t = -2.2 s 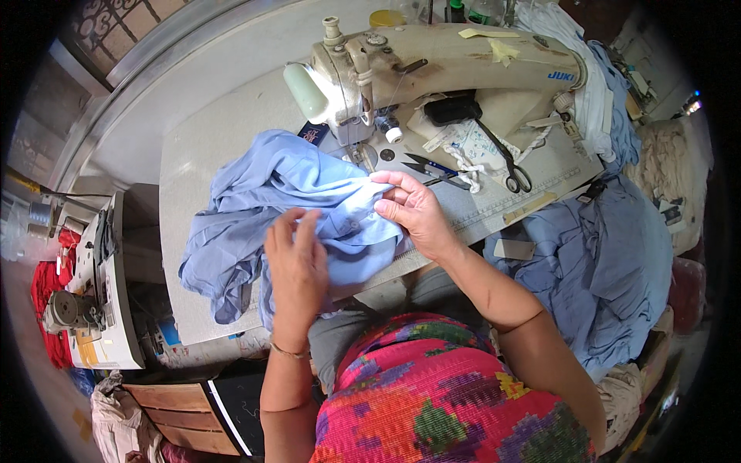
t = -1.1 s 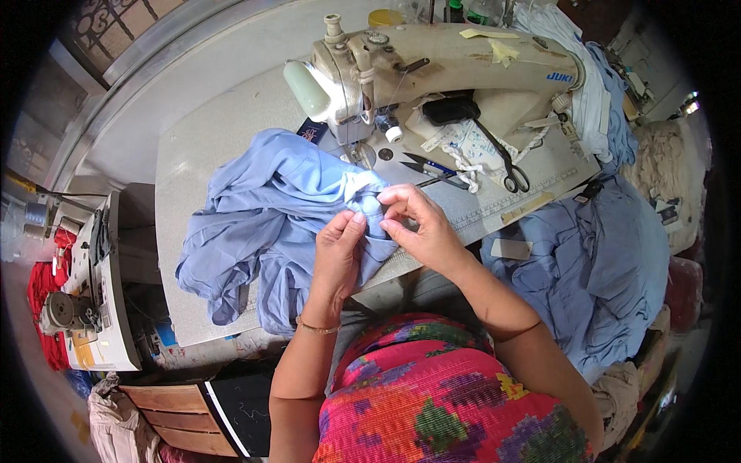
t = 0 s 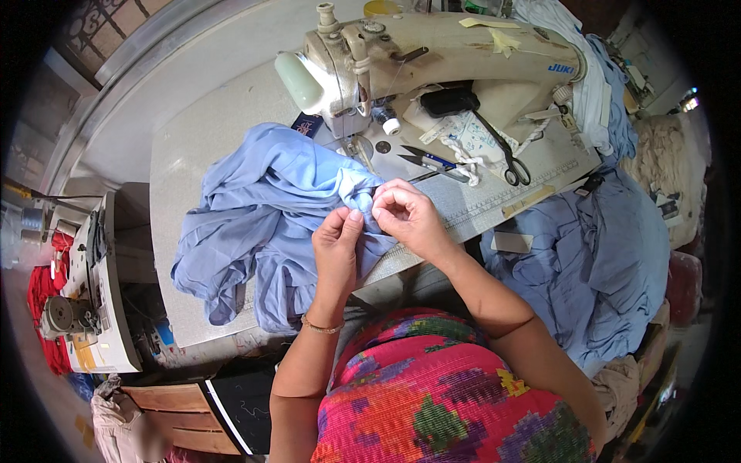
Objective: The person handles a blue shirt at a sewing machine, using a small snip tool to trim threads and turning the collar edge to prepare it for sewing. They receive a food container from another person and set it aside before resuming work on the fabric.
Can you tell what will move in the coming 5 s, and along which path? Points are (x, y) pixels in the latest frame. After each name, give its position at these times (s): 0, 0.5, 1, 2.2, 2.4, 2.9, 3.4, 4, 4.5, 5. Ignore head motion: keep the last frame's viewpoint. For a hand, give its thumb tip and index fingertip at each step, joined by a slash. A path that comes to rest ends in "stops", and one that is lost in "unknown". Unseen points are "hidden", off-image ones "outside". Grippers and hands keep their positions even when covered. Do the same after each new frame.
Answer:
left hand: (357, 212)/(362, 217) (364, 215)/(366, 222) (351, 212)/(358, 218) (360, 228)/(350, 200) (362, 228)/(358, 203) (378, 224)/(373, 215) (375, 246)/(371, 251) (373, 239)/(362, 189) (367, 233)/(363, 219) (364, 231)/(364, 215)
right hand: (377, 215)/(380, 212) (377, 217)/(382, 214) (404, 202)/(406, 197) (391, 205)/(374, 203) (392, 214)/(377, 205) (388, 225)/(376, 212) (390, 220)/(378, 210) (398, 221)/(386, 199) (401, 220)/(401, 189) (383, 223)/(369, 193)

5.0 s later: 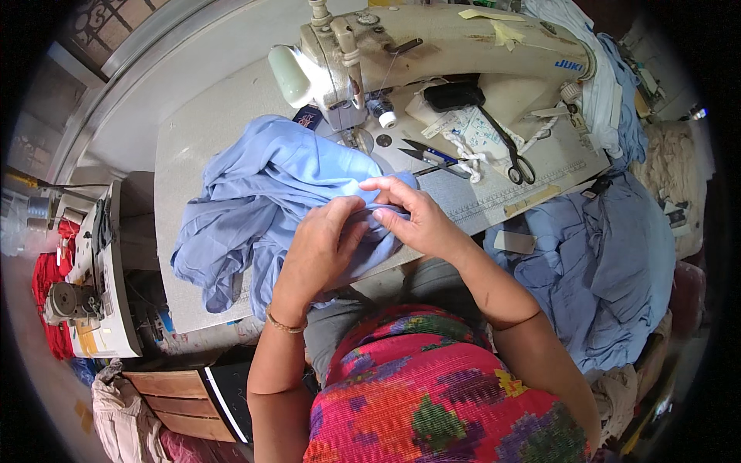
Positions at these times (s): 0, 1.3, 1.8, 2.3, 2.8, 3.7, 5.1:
light blue shirt: (278, 205) (279, 212) (280, 213) (281, 212) (282, 212) (282, 214) (293, 213)
left hand: (359, 226)/(358, 209) (362, 222)/(360, 206) (363, 224)/(358, 205) (358, 220)/(366, 219) (366, 231)/(372, 226) (369, 235)/(373, 224) (361, 219)/(368, 209)
right hand: (378, 218)/(365, 187) (375, 216)/(363, 200) (374, 212)/(363, 192) (376, 210)/(364, 188) (375, 211)/(362, 191) (383, 214)/(367, 203) (409, 177)/(399, 163)

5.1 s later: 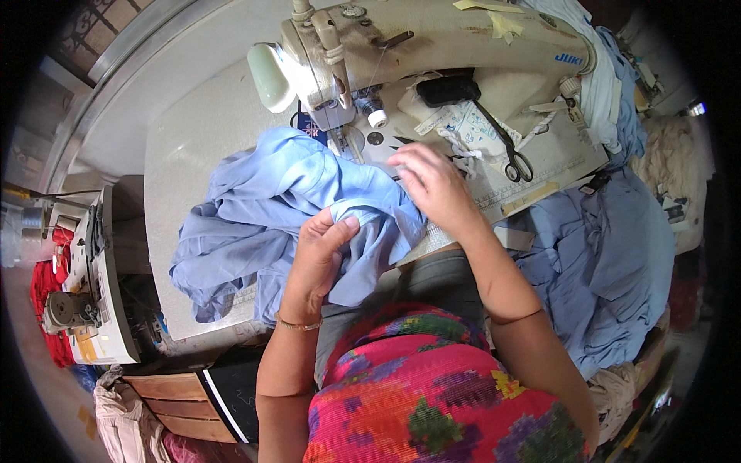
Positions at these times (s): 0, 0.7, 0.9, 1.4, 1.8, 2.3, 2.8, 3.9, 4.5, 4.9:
blue-handled thread snips with white cord: (421, 149) (419, 172) (407, 216) (401, 215) (401, 215) (394, 213) (387, 213) (397, 220) (398, 204) (383, 183)
right hand: (404, 176)/(394, 162) (424, 180)/(416, 168) (409, 224)/(401, 211) (399, 224)/(390, 206) (399, 222)/(391, 206) (396, 221)/(390, 202) (393, 221)/(388, 204) (390, 223)/(388, 206) (381, 208)/(379, 178) (374, 194)/(371, 168)

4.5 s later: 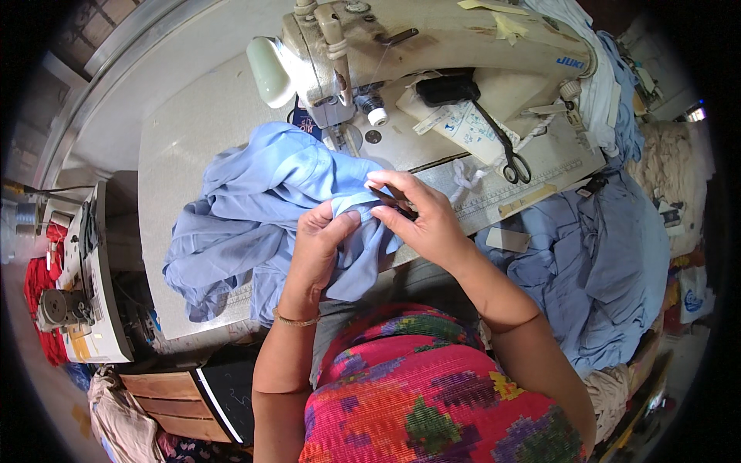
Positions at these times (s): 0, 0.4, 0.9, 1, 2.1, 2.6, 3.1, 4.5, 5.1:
light blue shirt: (276, 214) (275, 214) (276, 214) (277, 214) (275, 215) (275, 215) (274, 215) (294, 215) (303, 212)
blue-handled thread snips with white cord: (396, 204) (381, 182) (402, 221) (400, 219) (395, 217) (390, 217) (389, 217) (444, 162) (444, 162)
left hand: (354, 215)/(363, 205) (353, 216)/(362, 207) (354, 214)/(364, 204) (355, 214)/(366, 204) (354, 211)/(363, 202) (351, 209)/(362, 198) (351, 210)/(362, 198) (346, 210)/(347, 214) (355, 220)/(358, 221)
right hand: (378, 208)/(377, 177) (371, 193)/(369, 166) (394, 229)/(387, 211) (392, 228)/(388, 211) (387, 224)/(383, 210) (382, 222)/(381, 209) (379, 223)/(377, 210) (449, 254)/(447, 239) (457, 381)/(457, 378)

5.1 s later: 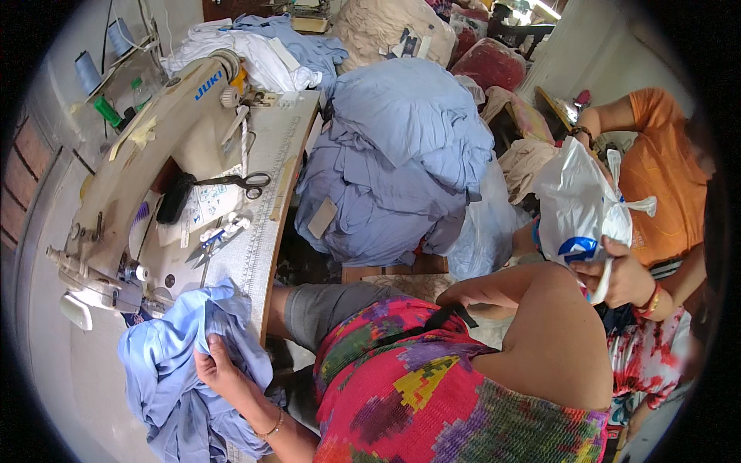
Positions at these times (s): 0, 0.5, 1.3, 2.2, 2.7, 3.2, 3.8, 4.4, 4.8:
light blue shirt: (185, 368) (190, 373) (190, 371) (189, 378) (187, 384) (188, 386) (188, 385) (184, 392) (189, 392)
white food container with fork and rubber band: hidden (595, 179) (595, 179) (416, 198) (261, 235) (226, 201) (278, 119) (268, 120) (268, 120)
left hand: (211, 338)/(215, 336) (218, 332)/(220, 328) (220, 326)/(221, 322) (214, 331)/(211, 324) (218, 333)/(219, 332) (223, 337)/(223, 335) (225, 338)/(223, 335) (228, 332)/(225, 329) (230, 330)/(227, 326)
right hand: (436, 315)/(434, 314) (459, 327)/(460, 327) (417, 277)/(410, 280) (430, 213)/(402, 206) (293, 248)/(273, 248) (255, 205)/(240, 214) (279, 110)/(284, 115) (317, 149)/(317, 149) (434, 308)/(434, 309)

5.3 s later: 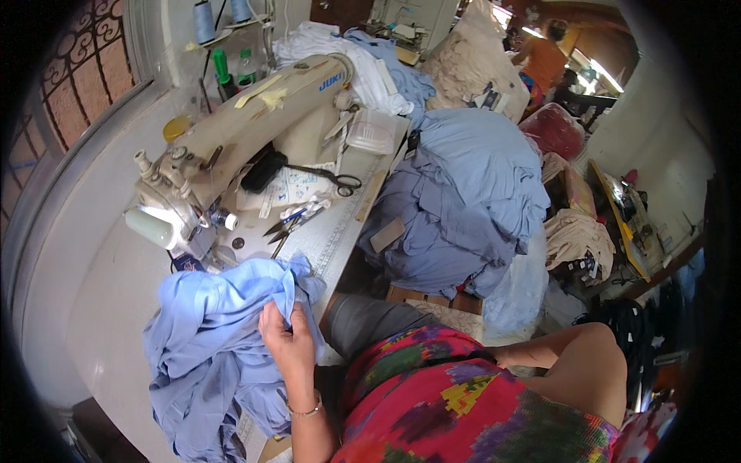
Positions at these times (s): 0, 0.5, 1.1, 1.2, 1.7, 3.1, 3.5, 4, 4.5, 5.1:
left hand: (295, 308)/(290, 305) (297, 306)/(293, 306) (295, 307)/(291, 307) (292, 307)/(288, 306) (284, 303)/(289, 298) (277, 302)/(277, 295) (271, 300)/(268, 298) (278, 309)/(288, 297) (273, 304)/(279, 303) (271, 303)/(272, 298)
right hand: (472, 360)/(474, 361) (472, 360)/(474, 362) (464, 355)/(466, 357) (461, 353)/(464, 355) (452, 337)/(457, 336) (293, 289)/(265, 285) (288, 287)/(260, 282) (304, 298)/(283, 300) (315, 307)/(301, 308) (292, 236)/(276, 229)

